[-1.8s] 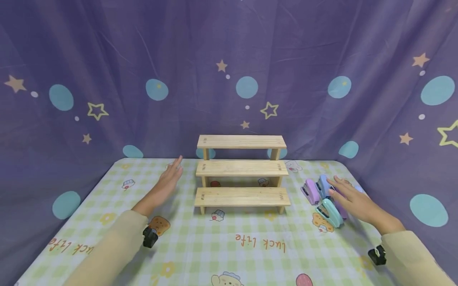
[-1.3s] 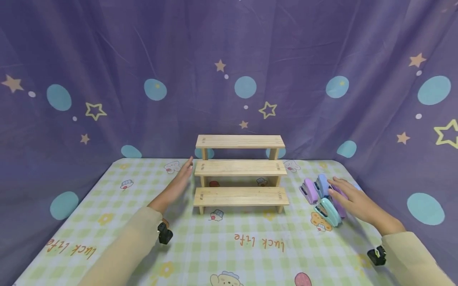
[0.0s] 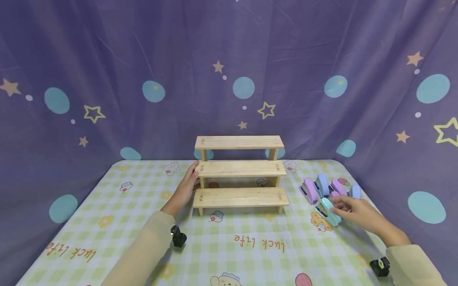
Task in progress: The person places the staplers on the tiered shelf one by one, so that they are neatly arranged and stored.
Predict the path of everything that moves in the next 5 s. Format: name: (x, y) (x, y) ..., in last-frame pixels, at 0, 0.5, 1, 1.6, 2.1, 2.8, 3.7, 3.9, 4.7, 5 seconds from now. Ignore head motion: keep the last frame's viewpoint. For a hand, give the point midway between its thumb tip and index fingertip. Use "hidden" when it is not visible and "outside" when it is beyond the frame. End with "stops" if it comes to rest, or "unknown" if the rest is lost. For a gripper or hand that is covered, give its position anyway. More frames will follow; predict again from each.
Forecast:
mint green stapler: (328, 212) (326, 214) (324, 215) (324, 214) (317, 199) (295, 179) (259, 157) (249, 151) (231, 132) (229, 133)
right hand: (324, 205) (322, 217) (325, 220) (325, 218) (319, 205) (295, 185) (255, 162) (247, 156) (227, 137) (224, 137)

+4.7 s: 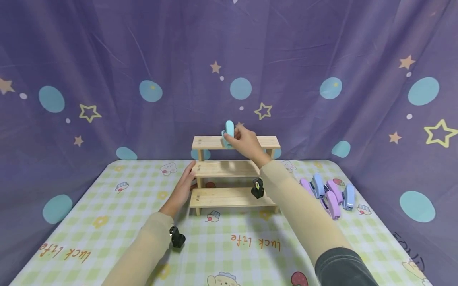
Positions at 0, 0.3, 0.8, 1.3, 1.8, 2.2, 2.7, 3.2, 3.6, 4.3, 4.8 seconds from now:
right hand: (224, 137) (221, 137) (220, 137) (219, 137) (219, 136) (220, 134) (227, 138) (244, 146) (266, 156) (307, 173) (327, 189)

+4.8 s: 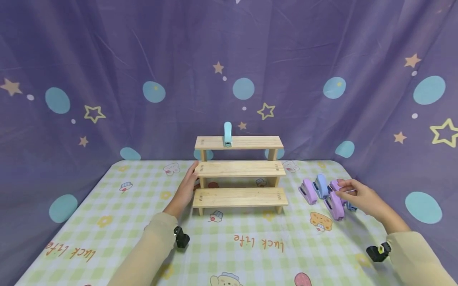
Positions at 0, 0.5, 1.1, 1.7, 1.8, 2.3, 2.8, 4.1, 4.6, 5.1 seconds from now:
purple stapler: (335, 206) (335, 206) (334, 206) (334, 206) (334, 206) (335, 206) (335, 199) (302, 163) (286, 150) (270, 141)
right hand: (331, 189) (334, 203) (331, 210) (331, 211) (332, 210) (333, 210) (333, 202) (299, 168) (281, 155) (265, 145)

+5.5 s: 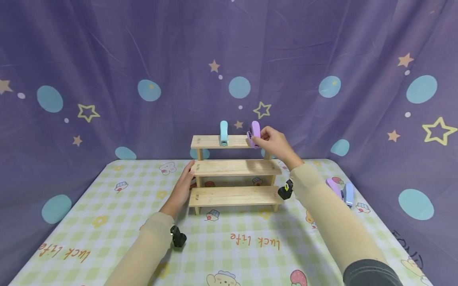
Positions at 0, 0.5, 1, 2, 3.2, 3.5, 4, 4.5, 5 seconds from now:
purple stapler: (254, 134) (246, 132) stops
right hand: (251, 139) (243, 137) (241, 137) (239, 138) (239, 136) (240, 136) (249, 137) (266, 145) (283, 156)

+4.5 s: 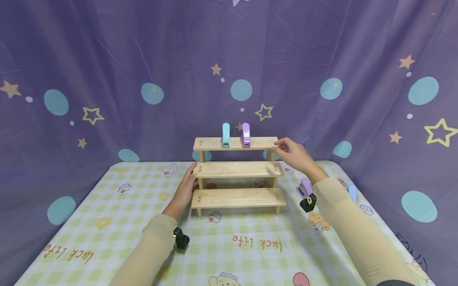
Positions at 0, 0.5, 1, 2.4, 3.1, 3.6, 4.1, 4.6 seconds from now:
purple stapler: (306, 188) (306, 188) (306, 188) (306, 192) (306, 192) (306, 192) (307, 186) (306, 177)
right hand: (267, 146) (285, 158) (297, 170) (304, 193) (303, 194) (303, 196) (304, 189) (304, 180)

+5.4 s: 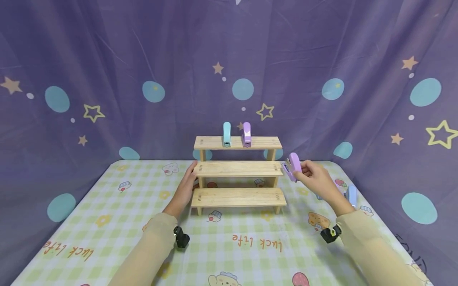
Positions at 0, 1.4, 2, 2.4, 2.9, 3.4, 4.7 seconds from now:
purple stapler: (292, 167) (238, 163) (229, 162) stops
right hand: (290, 172) (236, 169) (224, 167) stops

